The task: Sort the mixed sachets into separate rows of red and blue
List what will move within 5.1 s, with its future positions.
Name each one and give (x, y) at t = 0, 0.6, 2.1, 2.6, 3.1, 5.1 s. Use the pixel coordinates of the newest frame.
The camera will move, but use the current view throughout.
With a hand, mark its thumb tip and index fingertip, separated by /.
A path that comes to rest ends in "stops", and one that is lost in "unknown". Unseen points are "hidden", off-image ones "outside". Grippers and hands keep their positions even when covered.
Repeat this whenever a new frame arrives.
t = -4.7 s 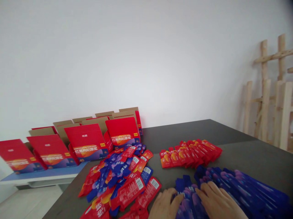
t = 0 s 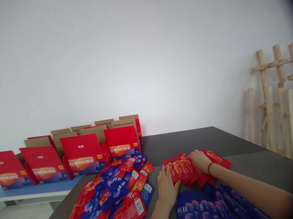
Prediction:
red sachet: (130, 208) (130, 208) (130, 208) (130, 208) (130, 208) (164, 175)
left hand: (177, 184)/(168, 167) (183, 188)/(170, 167) (187, 188)/(169, 164) (179, 186)/(168, 165) (168, 191)/(169, 169) (142, 193)/(144, 184)
right hand: (193, 160)/(191, 162) (186, 159)/(187, 156) (191, 164)/(191, 160) (192, 180)/(185, 168) (168, 174)/(166, 174) (158, 175)/(158, 170)

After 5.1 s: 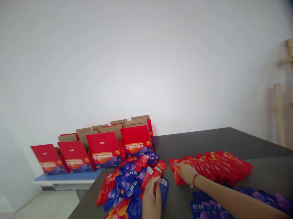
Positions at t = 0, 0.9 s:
left hand: (158, 186)/(159, 179) (162, 210)/(161, 188)
right hand: (171, 172)/(171, 168) (187, 186)/(174, 173)

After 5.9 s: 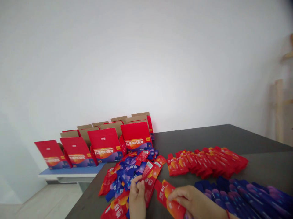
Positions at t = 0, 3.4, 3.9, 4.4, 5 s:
red sachet: (170, 200) (174, 168) hidden hidden hidden
red sachet: hidden (147, 176) (169, 171) (171, 185) (175, 170)
right hand: (175, 200)/(168, 203) (152, 192)/(149, 173) (172, 176)/(168, 169) (178, 197)/(167, 176) (182, 177)/(175, 173)

